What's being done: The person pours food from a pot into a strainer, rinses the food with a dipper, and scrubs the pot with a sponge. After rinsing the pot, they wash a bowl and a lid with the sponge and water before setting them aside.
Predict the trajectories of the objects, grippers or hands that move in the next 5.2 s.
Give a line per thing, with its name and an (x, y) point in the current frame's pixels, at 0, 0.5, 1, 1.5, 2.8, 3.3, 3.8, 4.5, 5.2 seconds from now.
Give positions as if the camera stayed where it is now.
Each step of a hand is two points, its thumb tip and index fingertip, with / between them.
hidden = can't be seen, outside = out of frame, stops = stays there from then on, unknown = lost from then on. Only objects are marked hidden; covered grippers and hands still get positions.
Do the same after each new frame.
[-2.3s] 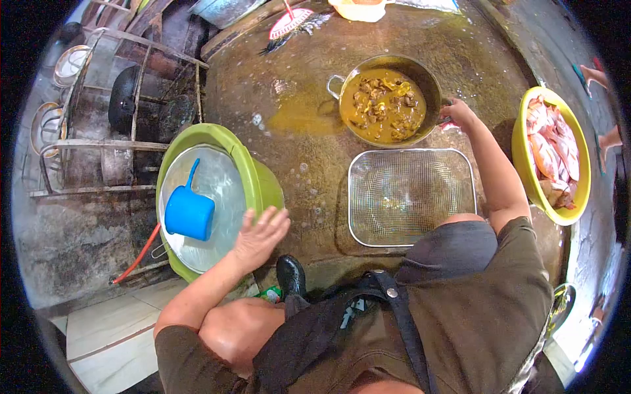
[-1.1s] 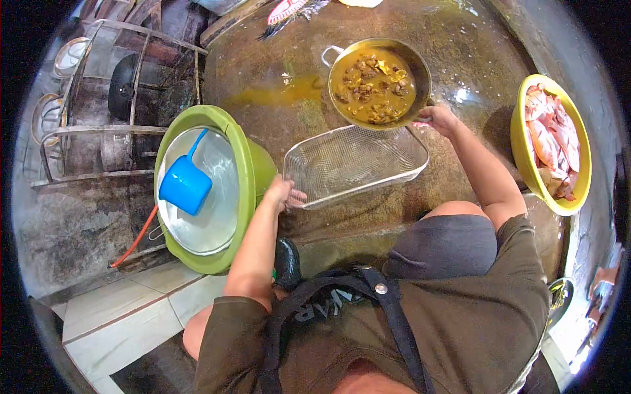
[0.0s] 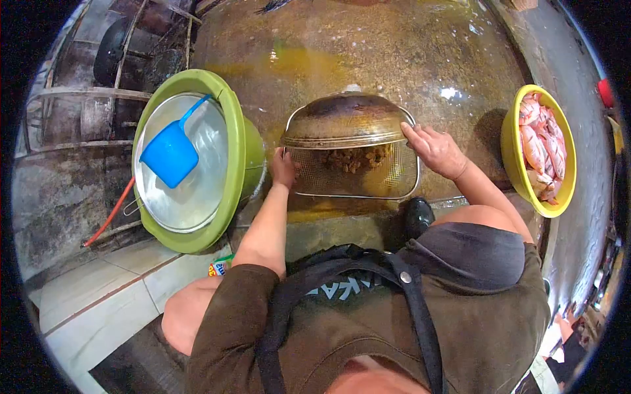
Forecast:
two-handled metal pot: (347, 121) (336, 90) (409, 53) (407, 61) stops
rectangular wire mesh strainer: (352, 158) (354, 154) (352, 144) (350, 147) (350, 147) (350, 147) (350, 147) (338, 145) (331, 152)
blue plastic dipper: (171, 154) (171, 154) (171, 154) (171, 154) (148, 175) (241, 124) (143, 138) (181, 168) (186, 166)
pile of yellow-brown meat pieces: (357, 158) (353, 146) (351, 137) (350, 139) (350, 139) (350, 139) (350, 139) (332, 132) (329, 149)
left hand: (288, 151)/(289, 148) (289, 155)/(289, 153) (286, 158)/(278, 148) (200, 121)/(210, 128) (175, 178)/(177, 189) (273, 144)/(264, 138) (190, 161)/(185, 155) (204, 181)/(204, 188) (213, 181)/(207, 187)
right hand: (420, 145)/(405, 122) (420, 100)/(403, 68) (478, 57)/(482, 60) (439, 92)/(445, 87) (284, 124)/(287, 124) (326, 143)/(328, 131) (310, 118)/(308, 114) (406, 140)/(406, 133) (371, 141)/(375, 129)

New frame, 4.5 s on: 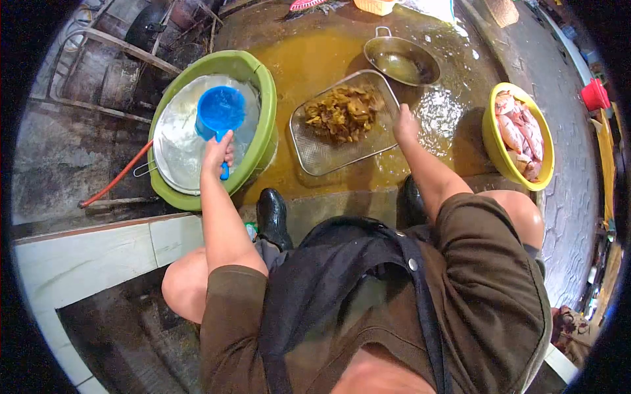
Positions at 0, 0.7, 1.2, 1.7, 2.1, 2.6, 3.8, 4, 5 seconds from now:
blue plastic dipper: (221, 112) (241, 96) (249, 70) (206, 102) (215, 104) (220, 105) (283, 65) (218, 88) (181, 133)
pile of yellow-brown meat pieces: (342, 113) (338, 129) (328, 130) (328, 130) (328, 130) (328, 130) (328, 130) (335, 128) (335, 124)
left hand: (234, 133)/(232, 140) (251, 122)/(243, 129) (261, 112)/(252, 112) (232, 124)/(225, 124) (234, 129)/(228, 133) (231, 132)/(229, 140) (288, 110)/(279, 109) (235, 115)/(225, 116) (290, 145)/(293, 149)
right hand: (403, 117)/(402, 113) (374, 121)/(377, 111) (330, 110)/(332, 107) (325, 94)/(327, 90) (325, 93)/(329, 87) (299, 116)/(302, 119) (355, 120)/(356, 120) (387, 110)/(396, 108) (397, 136)/(402, 135)

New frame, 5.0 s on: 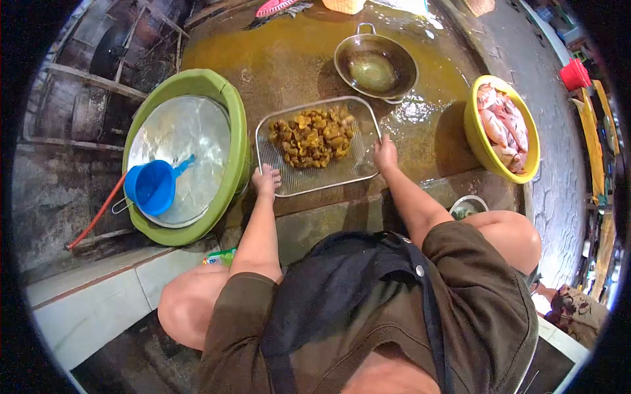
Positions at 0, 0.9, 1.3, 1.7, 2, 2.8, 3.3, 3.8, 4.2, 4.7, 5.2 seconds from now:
blue plastic dipper: (152, 187) (152, 187) (152, 187) (149, 155) (145, 142) (185, 154) (196, 149) (219, 104) (157, 165) (177, 153) (183, 143)
pile of yellow-brown meat pieces: (312, 137) (318, 157) (326, 157) (308, 163) (310, 161) (309, 171) stops
left hand: (266, 164)/(270, 167) (268, 170)/(266, 172) (281, 140)/(270, 126) (172, 124)/(182, 126) (176, 132)/(179, 133) (192, 175)/(190, 185) (226, 157)/(219, 161) (245, 135)/(240, 131) (190, 177)/(186, 175) (194, 173)/(190, 181) (209, 158)/(203, 163)
right hand: (377, 143)/(383, 142) (376, 146)/(381, 144) (371, 140)/(378, 132) (338, 149)/(337, 136) (318, 165)/(309, 154) (290, 143)/(290, 141) (290, 143)/(297, 140) (321, 122)/(322, 120) (352, 130)/(351, 127) (283, 126)/(285, 130) (277, 125)/(277, 124)

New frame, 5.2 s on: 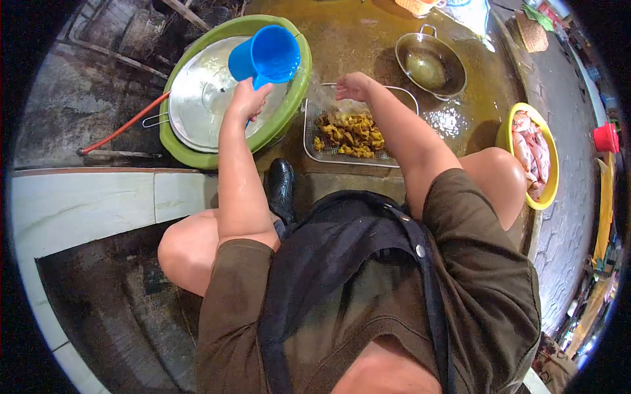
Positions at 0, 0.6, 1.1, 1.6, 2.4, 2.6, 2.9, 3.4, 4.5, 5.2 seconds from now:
blue plastic dipper: (266, 56) (304, 33) (217, 80) (235, 80) (235, 79) (238, 78) (255, 68) (289, 43) (243, 24) (258, 40)
pile of yellow-brown meat pieces: (350, 134) (350, 134) (350, 134) (364, 122) (359, 126) (361, 124) (370, 119) (371, 130) stops
left hand: (274, 85)/(265, 89) (301, 77)/(292, 73) (241, 104)/(234, 102) (250, 108)/(243, 103) (250, 105)/(243, 102) (252, 102)/(245, 98) (263, 93)/(258, 99) (283, 78)/(274, 83) (261, 67)/(252, 64) (247, 57)/(262, 72)
right hand: (335, 84)/(335, 84) (358, 100)/(357, 105) (378, 113)/(384, 107) (345, 151)/(339, 137) (354, 120)/(364, 109) (351, 124)/(357, 113) (347, 142)/(342, 134) (352, 104)/(352, 99) (382, 77)/(379, 79) (315, 71)/(311, 77)

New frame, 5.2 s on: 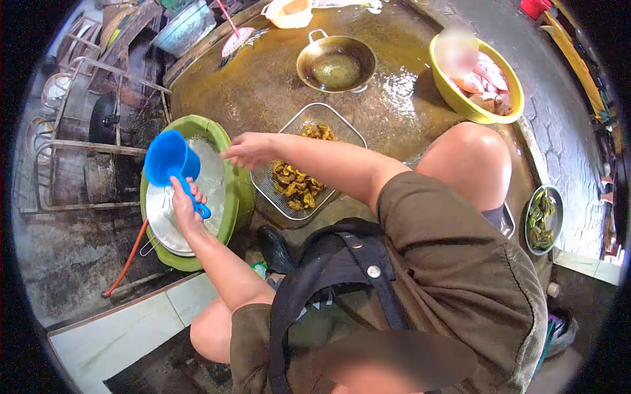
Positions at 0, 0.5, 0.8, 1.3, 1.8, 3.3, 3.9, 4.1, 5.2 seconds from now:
blue plastic dipper: (172, 161) (242, 106) (267, 96) (282, 79) (228, 106) (247, 46) outside (272, 7) (180, 171)
pile of yellow-brown meat pieces: (301, 172) (301, 172) (301, 172) (301, 172) (301, 172) (301, 164) (299, 160) (302, 162) (309, 163)
left hand: (174, 177)/(192, 180) (239, 141)/(261, 150) (260, 133)/(272, 133) (301, 111)/(304, 111) (266, 153)/(267, 154) (275, 193)/(269, 189) (267, 186)/(272, 192) (267, 187)/(274, 193) (270, 191)/(277, 197)
right hand: (225, 156)/(230, 158) (245, 129)/(247, 144) (273, 111)/(271, 109) (294, 91)/(294, 88) (252, 118)/(250, 103) (255, 60)/(256, 53) (324, 11)/(328, 6) (292, 11)/(297, 4) (381, 52)/(391, 42)

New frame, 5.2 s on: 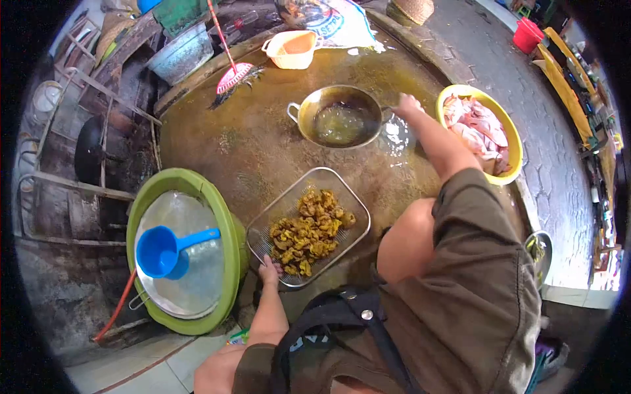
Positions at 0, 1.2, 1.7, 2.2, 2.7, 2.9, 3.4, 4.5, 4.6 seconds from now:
two-handled metal pot: (340, 116) (351, 124) (393, 162) (348, 200) (340, 196) (336, 194) (341, 190) (353, 190) (355, 193)
rectangular wire mesh strainer: (309, 227) (301, 226) (292, 143) (303, 120) stops
pile of yellow-brown meat pieces: (310, 231) (306, 227) (295, 147) (302, 122) stops
yellow-green sponge: hidden hidden hidden (487, 242) (479, 237) (477, 233) (474, 254) (364, 213) (341, 209)
left hand: (267, 254)/(273, 260) (271, 260)/(279, 261) (274, 178)/(286, 181) (310, 205)/(307, 213) (297, 205)/(296, 206) (294, 199)/(293, 197) (301, 186)/(298, 183) (310, 172)/(307, 173) (312, 175)/(308, 178)
right hand: (390, 113)/(401, 100) (390, 98)/(394, 90) (446, 162)/(443, 154) (430, 191)/(430, 182) (468, 239)/(482, 232) (468, 235)/(477, 230) (473, 258)/(475, 250) (367, 216)/(362, 200) (341, 211)/(338, 196)

